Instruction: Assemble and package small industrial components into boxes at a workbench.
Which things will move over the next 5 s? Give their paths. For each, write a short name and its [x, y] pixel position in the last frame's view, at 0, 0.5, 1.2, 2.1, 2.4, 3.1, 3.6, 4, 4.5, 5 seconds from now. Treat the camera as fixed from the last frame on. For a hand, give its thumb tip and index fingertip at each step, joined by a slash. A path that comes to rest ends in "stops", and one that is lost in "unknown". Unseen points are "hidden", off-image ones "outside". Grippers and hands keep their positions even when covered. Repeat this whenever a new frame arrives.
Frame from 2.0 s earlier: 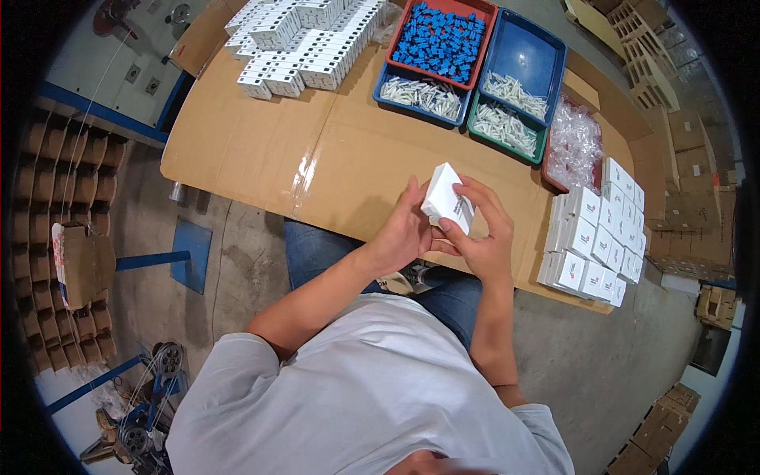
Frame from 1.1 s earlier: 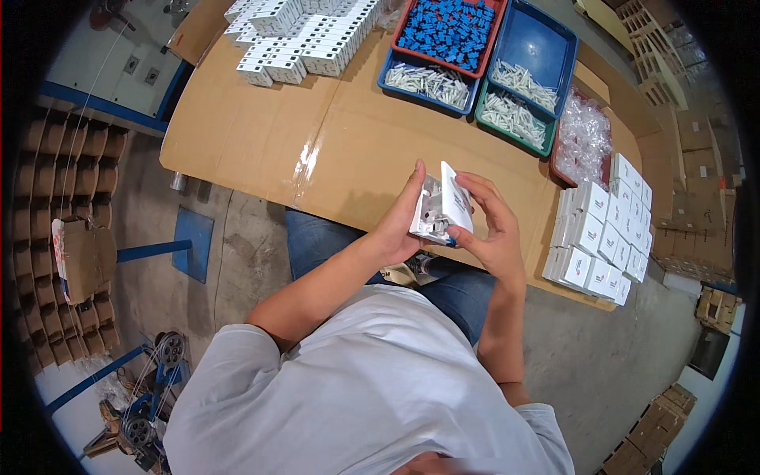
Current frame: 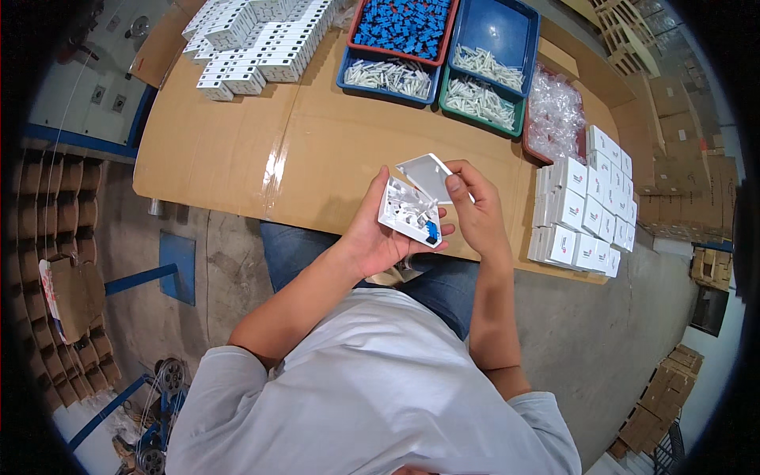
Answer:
small white plastic box with lid: [414, 207] [410, 207] [404, 199] [403, 202] stops
left hand: [378, 166]/[434, 186] [378, 166]/[429, 181] [364, 164]/[425, 177] [367, 166]/[418, 175] stops
right hand: [446, 176]/[434, 172] [419, 204]/[418, 177] [427, 187]/[417, 174] [419, 190]/[409, 179] [416, 197]/[407, 180] [419, 190]/[404, 178] [420, 188]/[405, 178] [421, 190]/[405, 179] [418, 192]/[401, 180] [424, 190]/[406, 179]

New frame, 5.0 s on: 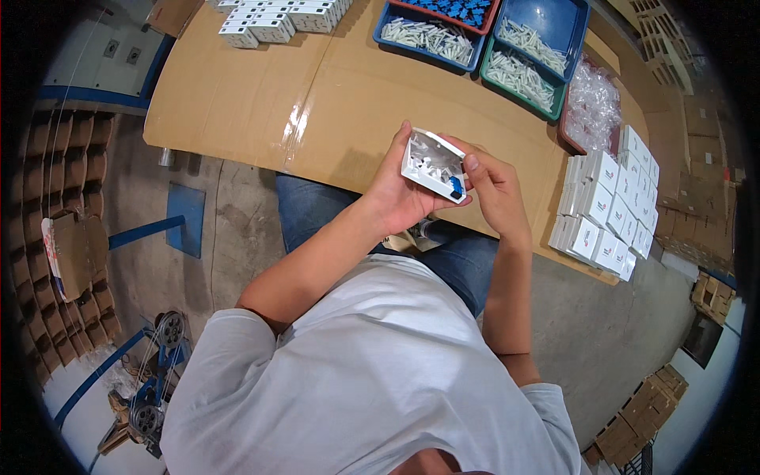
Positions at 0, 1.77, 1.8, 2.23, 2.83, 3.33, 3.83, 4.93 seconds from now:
small white plastic box with lid: [435, 165] [431, 170] [431, 170] [429, 168] [427, 170] [428, 169] [436, 161] [463, 160]
left hand: [404, 121]/[455, 141] [402, 132]/[452, 150] [402, 133]/[451, 150] [399, 132]/[446, 146] [393, 133]/[444, 149] [396, 133]/[448, 148] [396, 120]/[449, 144] unknown
right hand: [465, 156]/[445, 143] [456, 163]/[438, 153] [455, 163]/[438, 154] [449, 165]/[431, 154] [447, 166]/[429, 155] [447, 164]/[428, 156] [440, 183]/[435, 144] [459, 181]/[459, 152]

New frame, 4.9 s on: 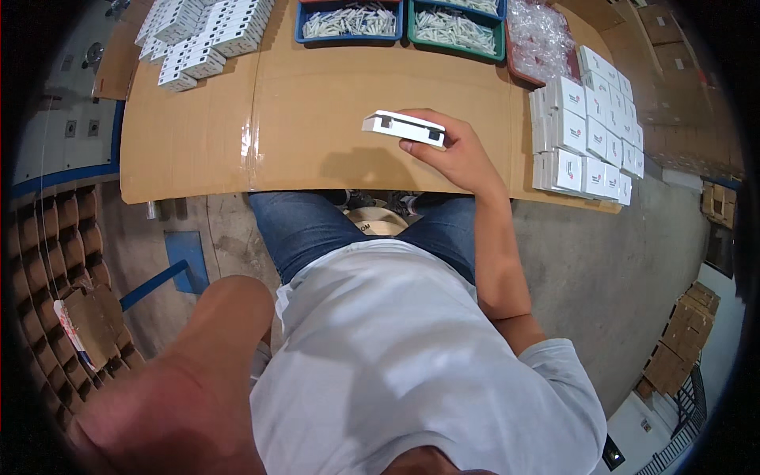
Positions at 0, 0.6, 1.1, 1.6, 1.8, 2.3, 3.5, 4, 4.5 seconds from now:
small white plastic box with lid: [404, 127] [397, 125] [394, 125] [403, 122] [412, 126] [405, 114] [356, 145] [368, 144] [378, 143]
right hand: [405, 149]/[398, 121] [398, 144]/[391, 117] [393, 144]/[386, 119] [401, 145]/[393, 113] [417, 150]/[406, 107] [418, 134]/[415, 92] [382, 170]/[377, 145] [392, 157]/[387, 134] [388, 159]/[381, 118]

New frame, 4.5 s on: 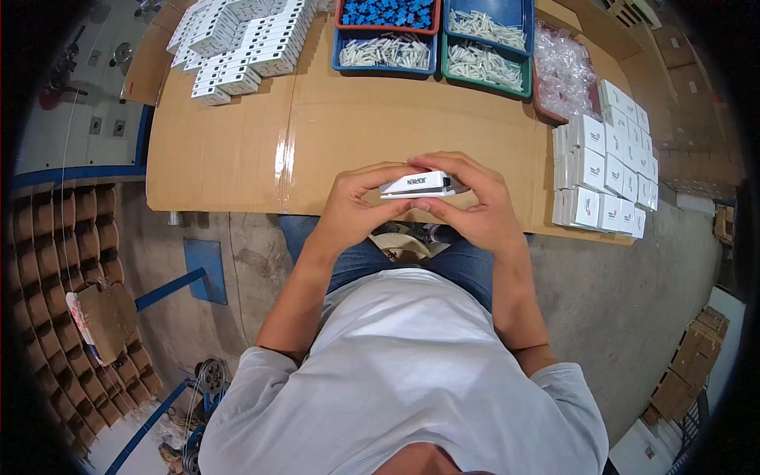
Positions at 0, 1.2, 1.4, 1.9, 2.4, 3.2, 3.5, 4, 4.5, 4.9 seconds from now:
small white plastic box with lid: [418, 184] [420, 180] [421, 185] [414, 180] [408, 177] [390, 166] [396, 190] [405, 176] [394, 180] [402, 167]
left hand: [410, 201]/[417, 168] [413, 199]/[416, 173] [413, 201]/[418, 175] [415, 197]/[411, 172] [409, 191]/[402, 168] [360, 142]/[389, 143] [383, 156]/[405, 165] [348, 157]/[393, 154] [336, 158]/[375, 151] [392, 168]/[384, 142]
right hand: [427, 200]/[423, 161] [425, 201]/[428, 159] [423, 199]/[425, 159] [425, 193]/[423, 165] [424, 189]/[419, 164] [402, 219]/[409, 137] [406, 218]/[402, 155] [407, 194]/[411, 160] [401, 198]/[400, 168] [408, 191]/[412, 156]

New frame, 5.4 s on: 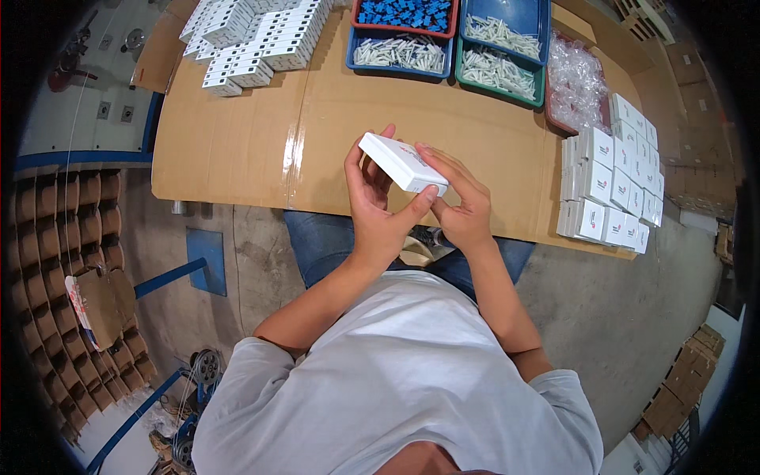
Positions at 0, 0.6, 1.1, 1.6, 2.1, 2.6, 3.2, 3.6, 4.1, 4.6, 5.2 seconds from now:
small white plastic box with lid: [403, 164] [408, 168] [415, 172] [410, 186] [432, 190] [428, 193] [428, 193] [417, 151] [433, 182] [437, 189] [434, 188]
left hand: [434, 191]/[373, 133] [399, 167]/[399, 148] [375, 153]/[401, 148] [379, 168]/[396, 164] [421, 204]/[418, 178] [417, 201]/[417, 177] [422, 207]/[421, 173] [442, 206]/[412, 149] [420, 202]/[417, 169] [422, 203]/[424, 173] [417, 198]/[419, 173]
right hand: [422, 195]/[422, 154] [419, 191]/[414, 157] [422, 192]/[421, 160] [417, 203]/[413, 170] [434, 206]/[434, 161] [438, 206]/[434, 171] [438, 206]/[437, 173] [417, 192]/[430, 155] [436, 200]/[441, 154] [441, 211]/[445, 171] [438, 206]/[440, 173]

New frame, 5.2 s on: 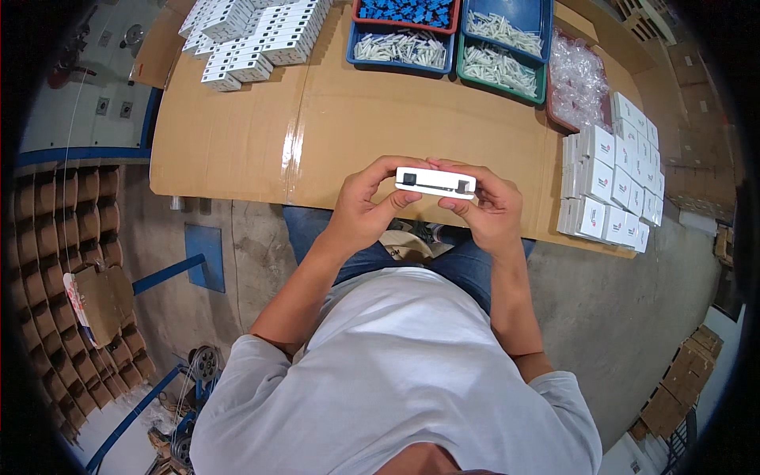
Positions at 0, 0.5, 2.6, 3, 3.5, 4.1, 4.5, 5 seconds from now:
small white plastic box with lid: [435, 183] [429, 180] [453, 157] [448, 162] [390, 128] [292, 2] outside outside
left hand: [418, 193]/[420, 168] [414, 188]/[414, 165] [380, 150]/[425, 141] [323, 141]/[325, 134] [304, 138]/[291, 131] [309, 141]/[294, 133] stops
right hand: [439, 202]/[442, 168] [434, 197]/[436, 168] [435, 166]/[448, 139] [446, 169]/[452, 151] [400, 134]/[402, 126] [297, 2]/outside [281, 1]/outside [281, 3]/outside

